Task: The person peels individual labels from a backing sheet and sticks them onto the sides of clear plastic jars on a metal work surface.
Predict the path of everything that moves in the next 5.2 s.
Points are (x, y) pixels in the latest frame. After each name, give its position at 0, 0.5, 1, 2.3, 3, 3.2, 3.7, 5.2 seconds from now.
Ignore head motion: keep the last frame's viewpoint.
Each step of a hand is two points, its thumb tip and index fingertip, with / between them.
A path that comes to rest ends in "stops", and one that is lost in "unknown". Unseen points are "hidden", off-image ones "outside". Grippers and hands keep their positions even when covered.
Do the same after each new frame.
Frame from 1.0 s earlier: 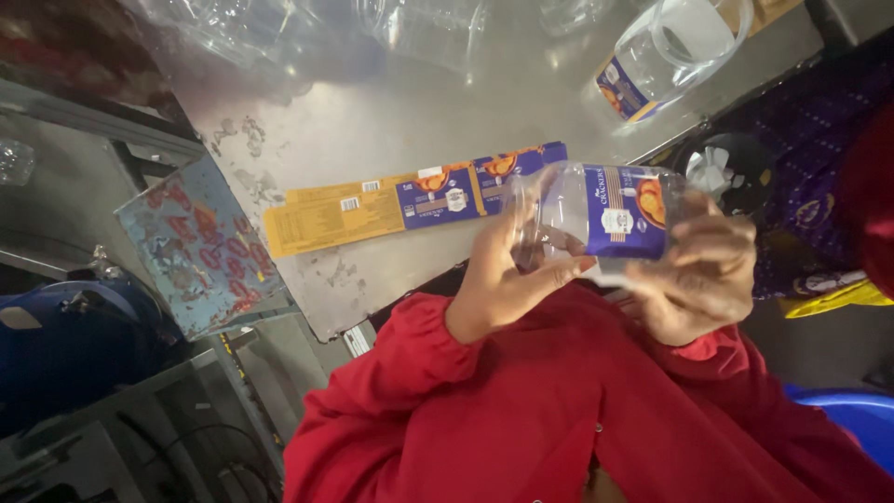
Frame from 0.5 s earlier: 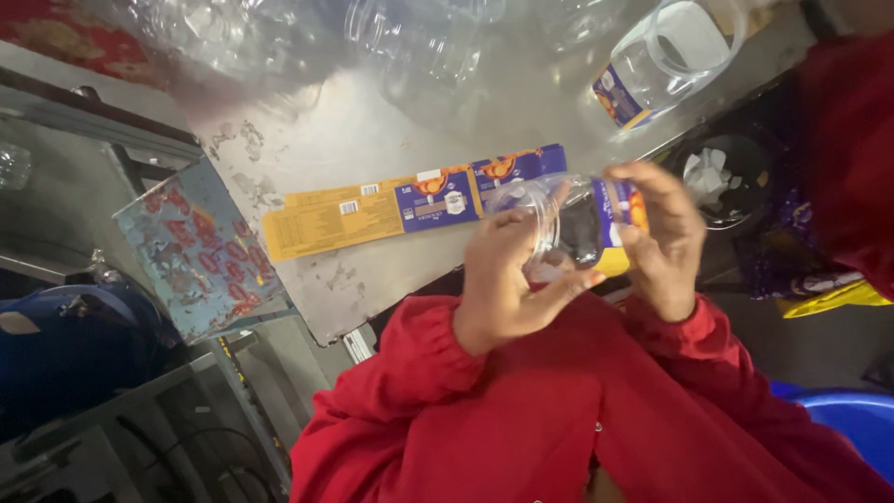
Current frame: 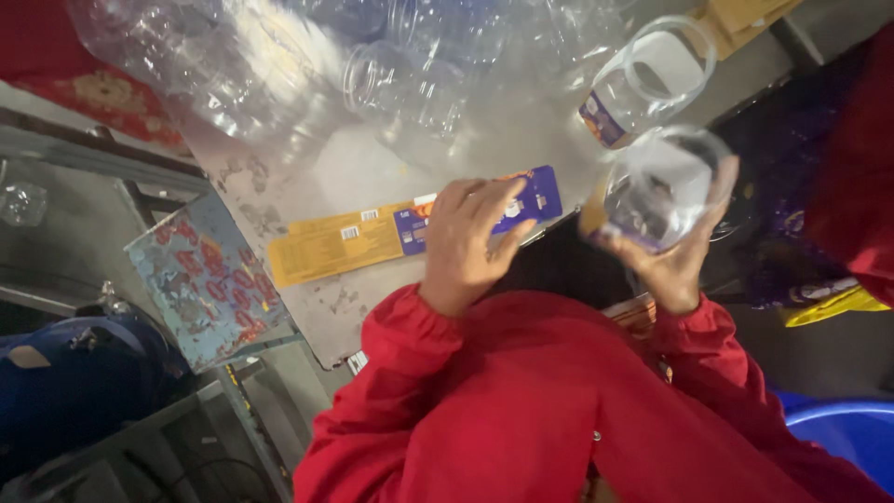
clear plastic jar with purple and yellow label: (659, 191) (666, 87) stops
purple and yellow cracker label: (377, 236) (377, 236) (412, 227) (541, 260) (564, 304) (542, 233) (536, 276) (633, 260)
left hand: (532, 225)/(518, 179) (488, 219)/(493, 208) (487, 226)/(494, 197) (522, 253)/(521, 251) (553, 292)/(556, 271) (444, 242)/(442, 240) (529, 265)/(534, 254) (399, 112)/(360, 83)
right hand: (591, 241)/(726, 154) (610, 134)/(738, 81) (555, 209)/(549, 197) (607, 225)/(600, 217) (554, 295)/(555, 290) (625, 236)/(622, 225) (546, 269)/(556, 247) (657, 231)/(657, 219)

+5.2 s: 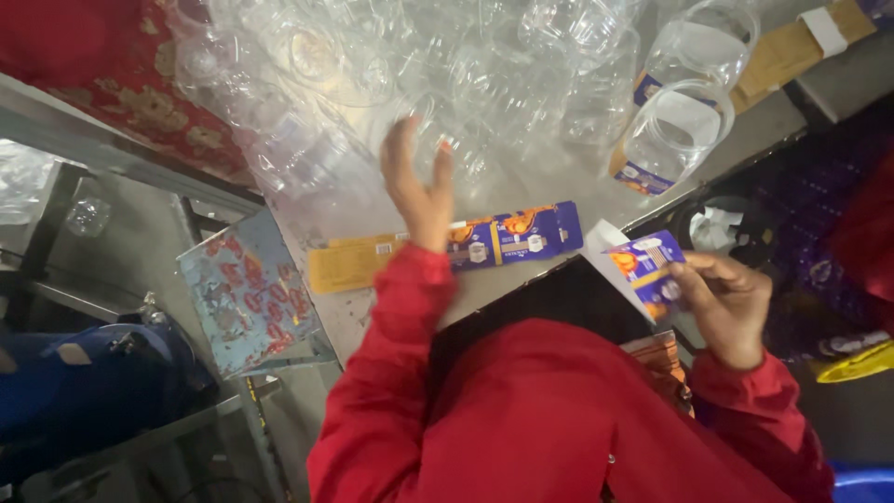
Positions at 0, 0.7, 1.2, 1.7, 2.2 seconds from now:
clear plastic jar: (444, 142) (570, 309) (593, 314) (600, 271) (591, 267)
purple and yellow cracker label: (640, 268) (628, 345) (592, 325) (602, 277) (598, 272)
left hand: (444, 149)/(413, 124) (554, 327)/(578, 287) (567, 322)/(585, 264) (568, 276)/(560, 222) (577, 282)/(560, 224)
right hand: (675, 267)/(674, 256) (636, 319)/(637, 311) (654, 332)/(671, 312) (652, 292)/(653, 281) (599, 335)/(592, 322)

